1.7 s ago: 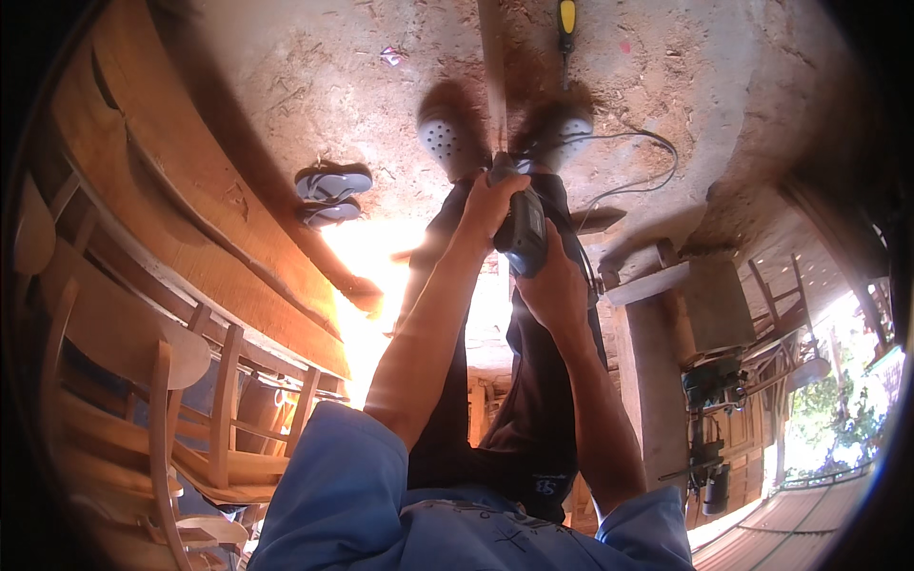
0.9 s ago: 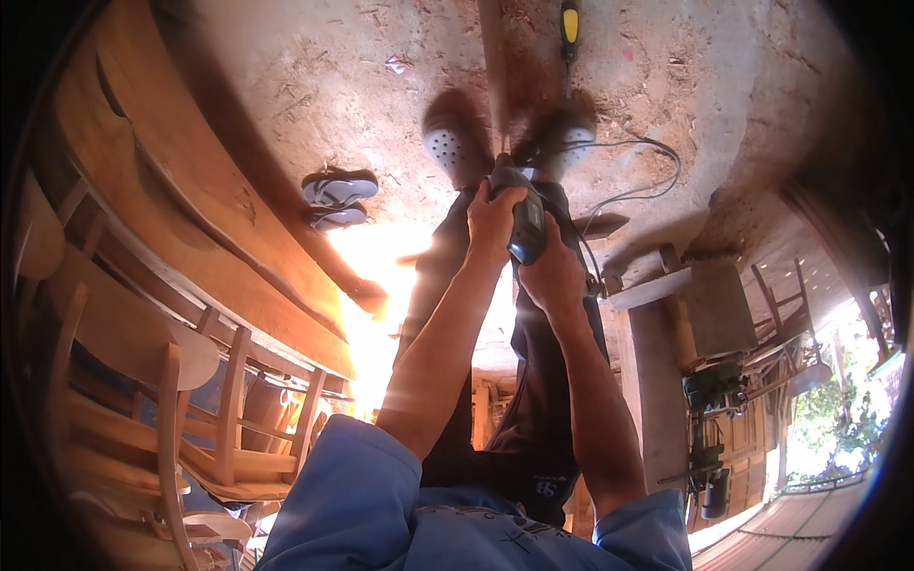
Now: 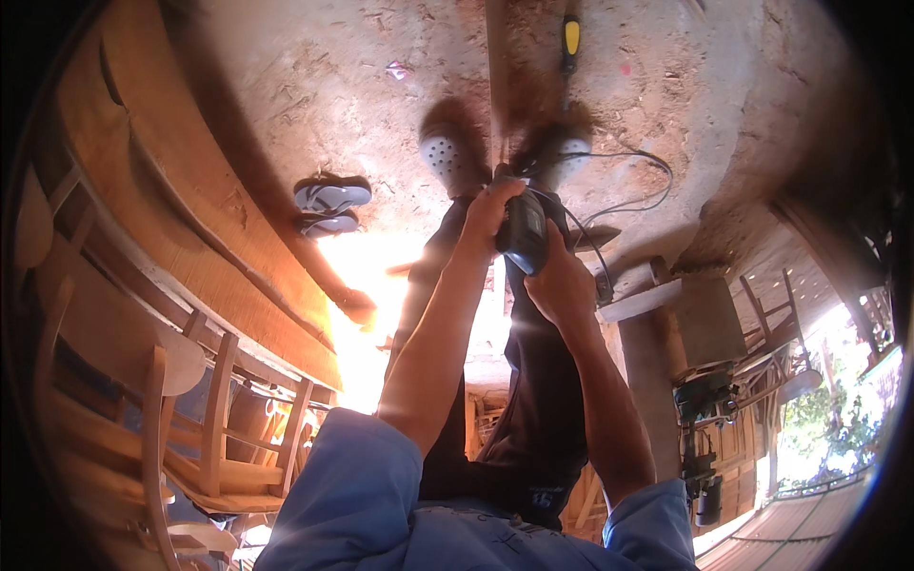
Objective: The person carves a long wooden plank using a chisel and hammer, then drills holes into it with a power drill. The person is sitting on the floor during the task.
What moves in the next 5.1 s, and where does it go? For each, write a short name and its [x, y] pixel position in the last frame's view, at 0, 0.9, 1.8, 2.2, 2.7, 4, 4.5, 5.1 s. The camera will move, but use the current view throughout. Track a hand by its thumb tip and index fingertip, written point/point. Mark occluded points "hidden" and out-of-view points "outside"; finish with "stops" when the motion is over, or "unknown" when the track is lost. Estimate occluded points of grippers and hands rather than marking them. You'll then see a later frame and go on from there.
dark corded power drill: [523, 224] [524, 250] [525, 256] [524, 249] [522, 247] [520, 227] [520, 216] [522, 227]
left hand: [519, 183]/[522, 187] [526, 205]/[521, 201] [524, 209]/[520, 207] [524, 205]/[519, 201] [518, 200]/[518, 198] [512, 182]/[513, 180] [510, 171]/[513, 172] [517, 180]/[516, 180]
right hand: [534, 268]/[554, 223] [533, 300]/[559, 245] [533, 307]/[558, 252] [533, 300]/[556, 248] [530, 295]/[554, 245] [531, 270]/[551, 224] [533, 255]/[551, 211] [532, 270]/[553, 225]

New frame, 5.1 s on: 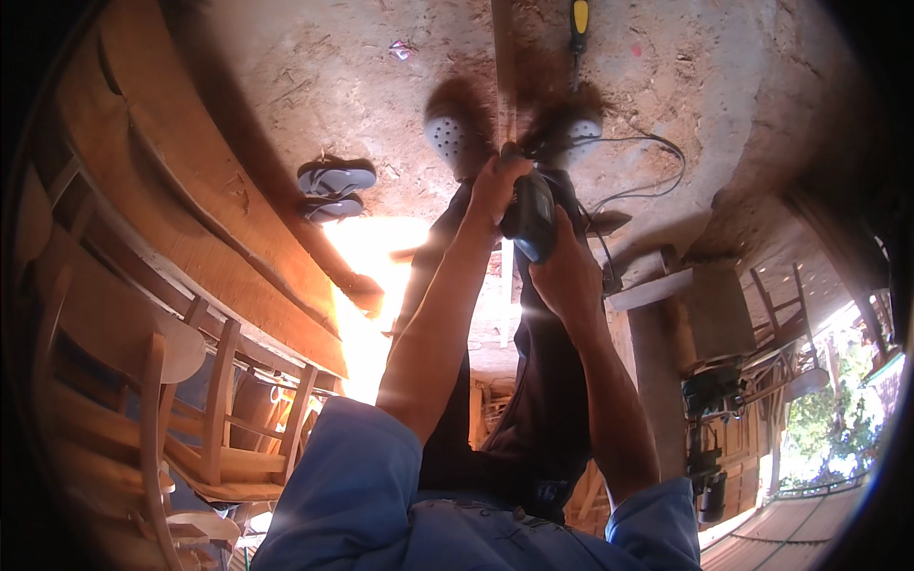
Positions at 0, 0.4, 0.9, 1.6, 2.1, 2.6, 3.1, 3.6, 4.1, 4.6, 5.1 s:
dark corded power drill: [530, 208] [533, 230] [532, 230] [535, 225] [536, 221] [533, 217] [533, 208] [529, 201] [531, 199] [532, 217] [535, 227]
left hand: [524, 160]/[524, 160] [528, 180]/[526, 175] [529, 177]/[527, 174] [533, 172]/[529, 170] [529, 169]/[525, 168] [524, 166]/[523, 163] [522, 158]/[522, 156] [525, 151]/[525, 150] [524, 149]/[521, 148] [529, 165]/[519, 159] [528, 176]/[513, 166]
right hand: [540, 253]/[562, 207] [541, 284]/[566, 230] [541, 283]/[566, 227] [542, 273]/[567, 224] [542, 274]/[566, 220] [543, 263]/[565, 212] [545, 254]/[566, 204] [541, 246]/[560, 200] [542, 244]/[559, 198] [540, 264]/[564, 216] [542, 275]/[565, 224]

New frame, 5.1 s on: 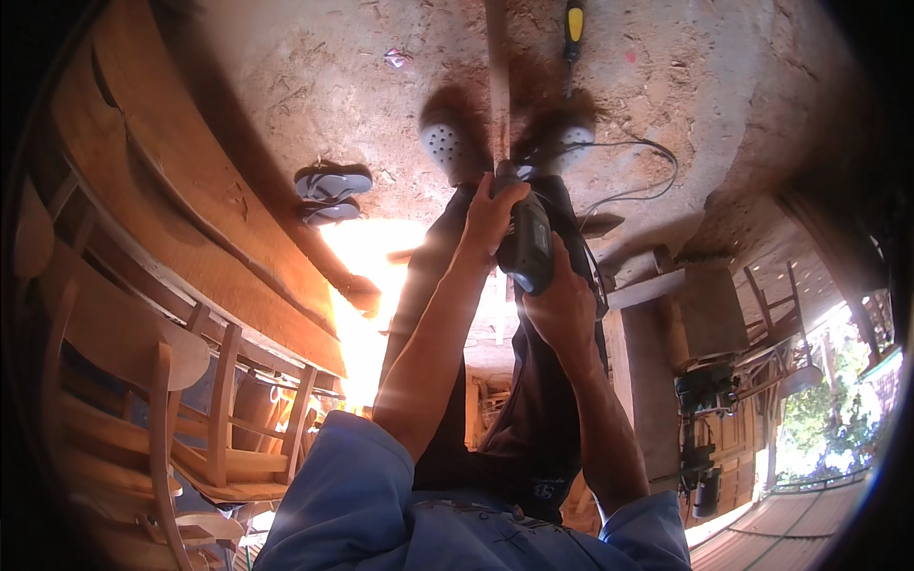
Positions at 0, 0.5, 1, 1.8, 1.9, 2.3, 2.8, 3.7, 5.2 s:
dark corded power drill: [527, 236] [528, 237] [523, 207] [523, 200] [523, 202] [530, 235] [602, 243] [527, 239] [527, 237]
left hand: [521, 186]/[507, 174] [526, 187]/[512, 178] [513, 159]/[512, 160] [511, 151]/[514, 157] [511, 153]/[514, 158] [495, 186]/[510, 184] [411, 83]/[410, 73] [512, 183]/[524, 188] [514, 185]/[524, 188]
right hand: [534, 283]/[557, 233] [537, 286]/[559, 234] [534, 248]/[555, 202] [537, 246]/[550, 197] [535, 248]/[549, 200] [545, 297]/[572, 240] [596, 332]/[626, 266] [534, 296]/[565, 239] [532, 290]/[560, 244]

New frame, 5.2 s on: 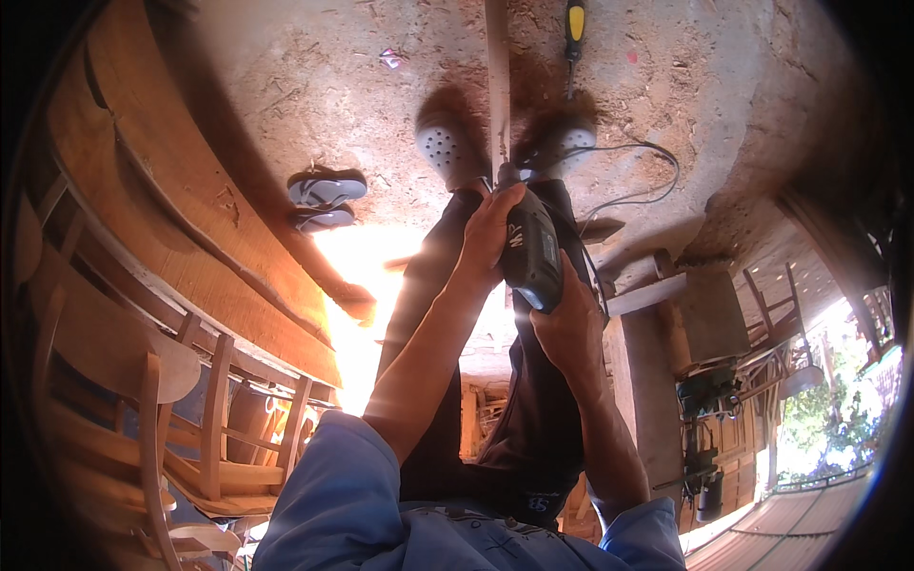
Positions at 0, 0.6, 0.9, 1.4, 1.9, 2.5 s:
dark corded power drill: [530, 243] [531, 242] [530, 242] [526, 242] [523, 210] [534, 257]
left hand: [516, 188]/[527, 191] [513, 186]/[525, 191] [519, 187]/[526, 189] [526, 192]/[526, 192] [517, 167]/[522, 174] [533, 210]/[530, 202]
right hand: [535, 299]/[565, 249] [536, 301]/[565, 249] [535, 300]/[563, 249] [533, 295]/[553, 251] [528, 260]/[548, 225] [541, 311]/[571, 259]

